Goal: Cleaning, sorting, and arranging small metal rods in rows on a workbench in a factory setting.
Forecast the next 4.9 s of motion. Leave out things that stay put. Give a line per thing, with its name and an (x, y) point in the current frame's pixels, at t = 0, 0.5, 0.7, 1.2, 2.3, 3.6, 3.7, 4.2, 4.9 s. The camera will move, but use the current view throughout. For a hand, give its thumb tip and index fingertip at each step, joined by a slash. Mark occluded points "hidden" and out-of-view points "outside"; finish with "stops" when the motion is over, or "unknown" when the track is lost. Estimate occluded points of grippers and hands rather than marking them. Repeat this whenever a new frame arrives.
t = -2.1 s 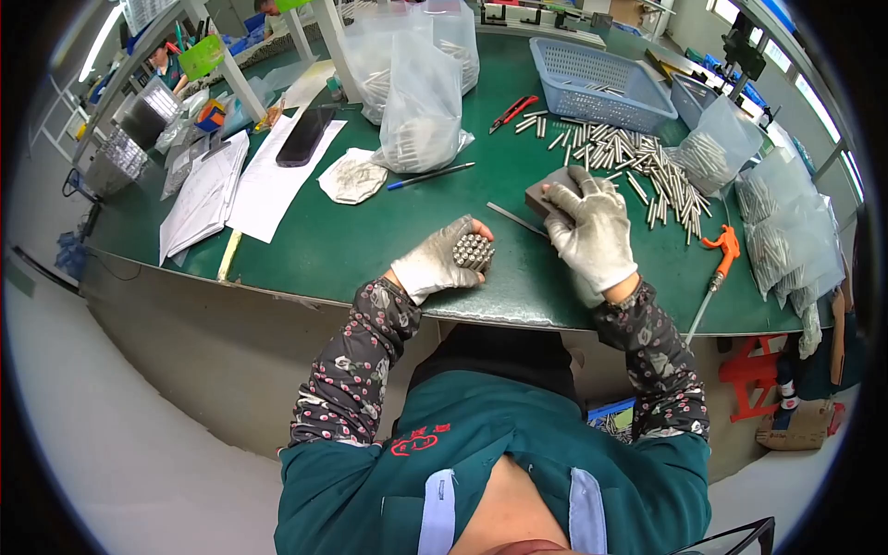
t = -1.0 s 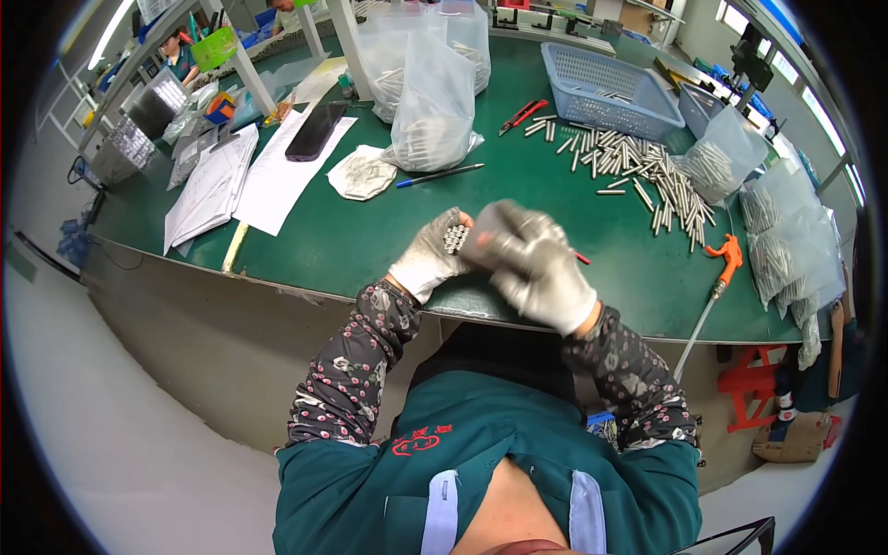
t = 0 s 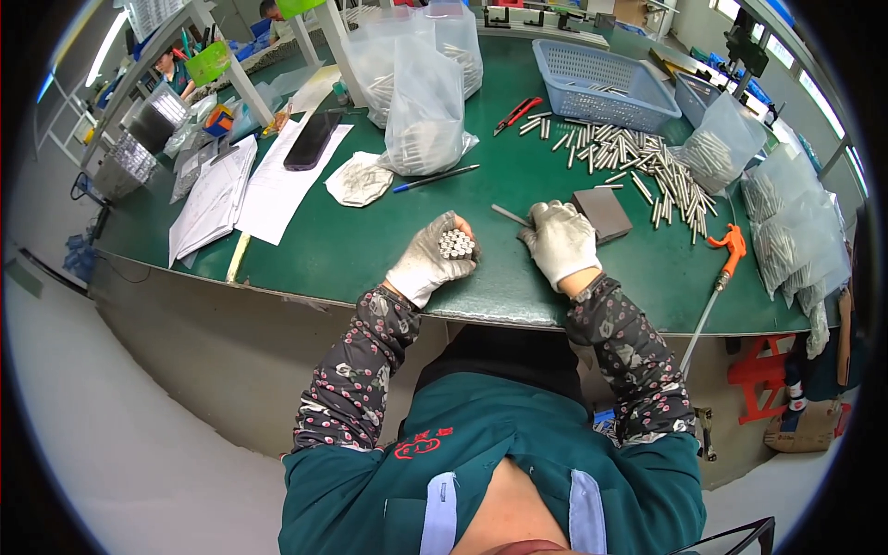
gray-brown sanding block: (602, 214) (602, 214) (602, 214) (602, 214) (602, 214) (572, 208) (508, 236) (523, 206) (486, 240)
thin metal file with red handle: (529, 225) (531, 227) (520, 237) (470, 279) (468, 280) (503, 216) stops
right hand: (525, 233)/(539, 225) (538, 232)/(544, 226) (522, 243)/(528, 224) (466, 263)/(468, 267) (464, 267)/(465, 272) (563, 230)/(570, 186) (507, 281)/(497, 228) (510, 237)/(513, 187) (490, 268)/(482, 230)

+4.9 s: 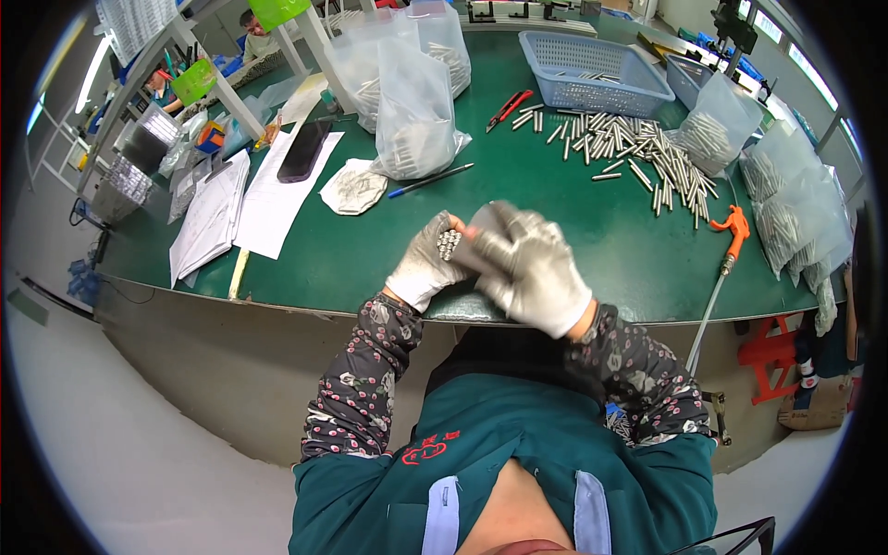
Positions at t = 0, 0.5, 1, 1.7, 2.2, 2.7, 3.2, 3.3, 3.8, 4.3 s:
gray-brown sanding block: (486, 240) (475, 235) (528, 205) (549, 196) (567, 214) (567, 214) (567, 214) (567, 214) (563, 209) (477, 203)
left hand: (477, 270)/(466, 235) (479, 264)/(469, 227) (472, 270)/(467, 223) (474, 273)/(465, 197) (474, 283)/(454, 194) (472, 292)/(434, 196) (473, 281)/(458, 221) (474, 282)/(462, 231) (465, 275)/(461, 243) (469, 279)/(460, 239)
right hand: (492, 268)/(481, 230) (478, 274)/(463, 240) (524, 225)/(520, 195) (542, 213)/(541, 184) (448, 268)/(452, 234) (451, 270)/(448, 234) (446, 274)/(449, 237) (445, 270)/(444, 239) (559, 232)/(579, 180) (489, 226)/(486, 189)

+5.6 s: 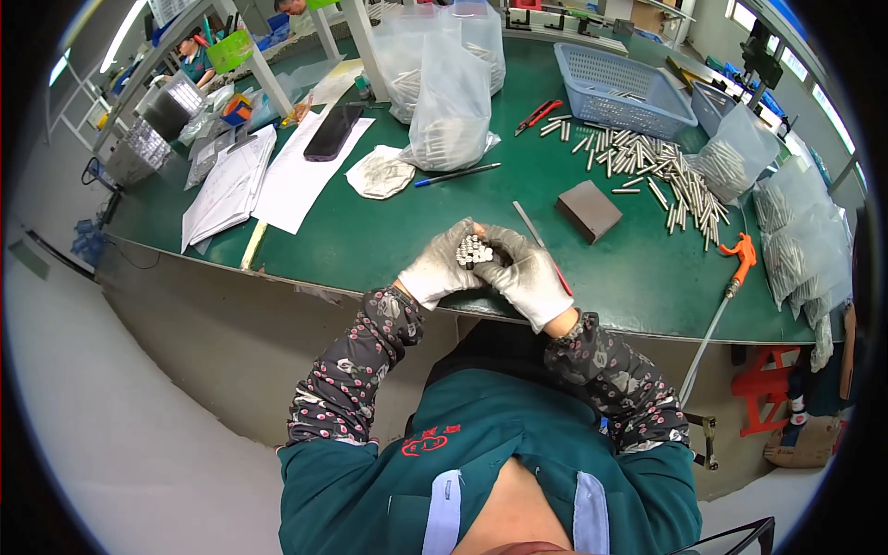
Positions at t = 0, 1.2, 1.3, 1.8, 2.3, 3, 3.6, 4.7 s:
gray-brown sanding block: (588, 211) (567, 201) (495, 237) (588, 215) stops
orange air blow gun: (744, 253) (744, 253) (744, 253) (744, 253) (744, 253) (764, 282) (620, 280) (604, 256)
left hand: (492, 286)/(488, 235) (492, 274)/(485, 229) (488, 273)/(478, 225) (473, 276)/(472, 234) (472, 277)/(474, 233) (480, 277)/(480, 236) (494, 282)/(496, 252) (495, 282)/(495, 254)
right hand: (474, 267)/(476, 229) (554, 224)/(566, 190) (498, 269)/(492, 225) (593, 236)/(614, 202) (727, 266)/(734, 279) (737, 323)/(720, 276) (637, 321)/(647, 300) (621, 293)/(625, 269)

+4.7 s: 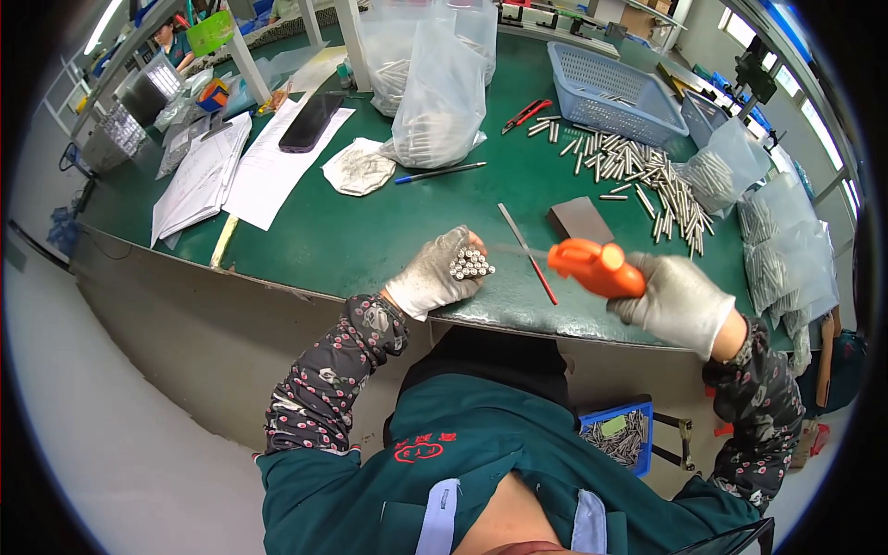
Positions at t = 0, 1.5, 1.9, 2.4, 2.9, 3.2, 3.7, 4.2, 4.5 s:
orange air blow gun: (597, 266) (600, 288) (602, 275) (586, 271) (614, 280) (619, 289) (605, 275) (589, 268) (589, 272)
left hand: (479, 286)/(480, 257) (480, 286)/(478, 258) (480, 285)/(477, 255) (480, 288)/(479, 242) (475, 288)/(476, 259) (476, 289)/(477, 261) (480, 287)/(480, 247) (478, 286)/(481, 225) (477, 290)/(480, 215)
right hand: (613, 304)/(616, 279) (618, 327)/(619, 304) (620, 312)/(620, 291) (604, 306)/(605, 287) (630, 315)/(633, 294) (635, 323)/(638, 302) (624, 304)/(626, 284) (609, 292)/(616, 279) (612, 296)/(612, 277)

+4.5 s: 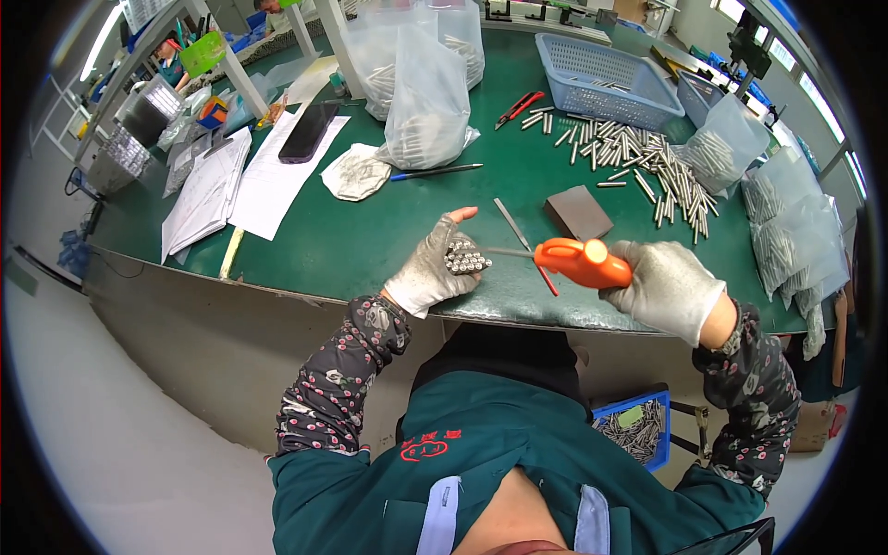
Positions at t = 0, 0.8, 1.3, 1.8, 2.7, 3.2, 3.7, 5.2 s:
orange air blow gun: (583, 261) (609, 261) (638, 236) (728, 230) (733, 261) stops
left hand: (479, 284)/(478, 211) (480, 283)/(483, 232) (482, 281)/(480, 242) (463, 285)/(459, 253) (480, 268)/(471, 235) (485, 268)/(476, 221) (482, 271)/(441, 183) (488, 279)/(451, 182)
right hand: (610, 284)/(611, 265) (630, 292)/(632, 273) (645, 279)/(644, 266) (719, 237)/(717, 242) (739, 273)/(743, 269) (527, 263)/(525, 235) (469, 254)/(476, 227) (475, 269)/(478, 239)

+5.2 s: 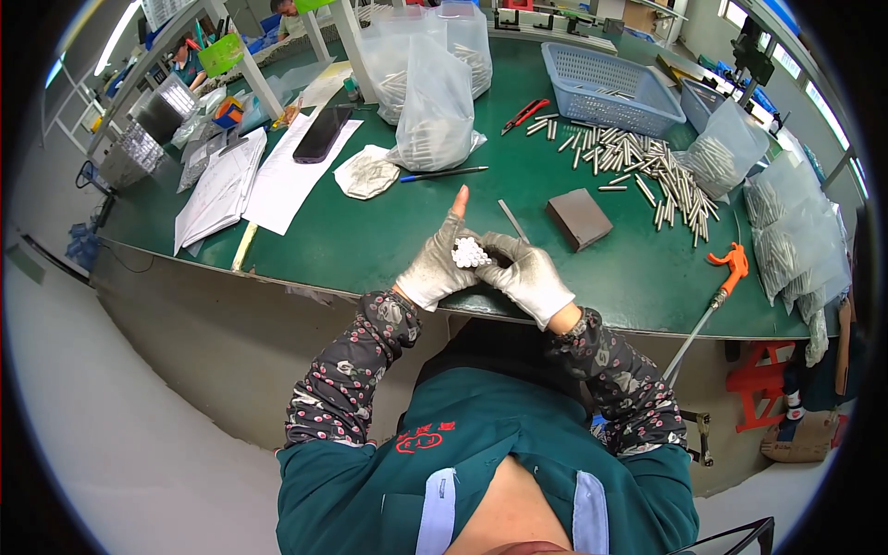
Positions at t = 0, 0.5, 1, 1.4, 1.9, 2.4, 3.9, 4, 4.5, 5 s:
bundle of small metal rods: (470, 253) (468, 244) (471, 239) (472, 241) (472, 243) (441, 250) (438, 237) (446, 250) stops
left hand: (490, 279)/(456, 186) (488, 273)/(452, 185) (490, 265)/(453, 182) (490, 264)/(454, 182) (492, 267)/(451, 187) (467, 279)/(460, 222) (466, 247)/(447, 218) (464, 264)/(456, 221) (464, 272)/(456, 211) (464, 271)/(453, 208)
right hand: (478, 269)/(482, 241) (475, 257)/(478, 233) (476, 253)/(482, 229) (479, 253)/(484, 228) (473, 262)/(481, 234) (427, 261)/(443, 234) (481, 242)/(475, 233) (471, 251)/(467, 238) (461, 253)/(457, 242) (556, 221)/(579, 180)

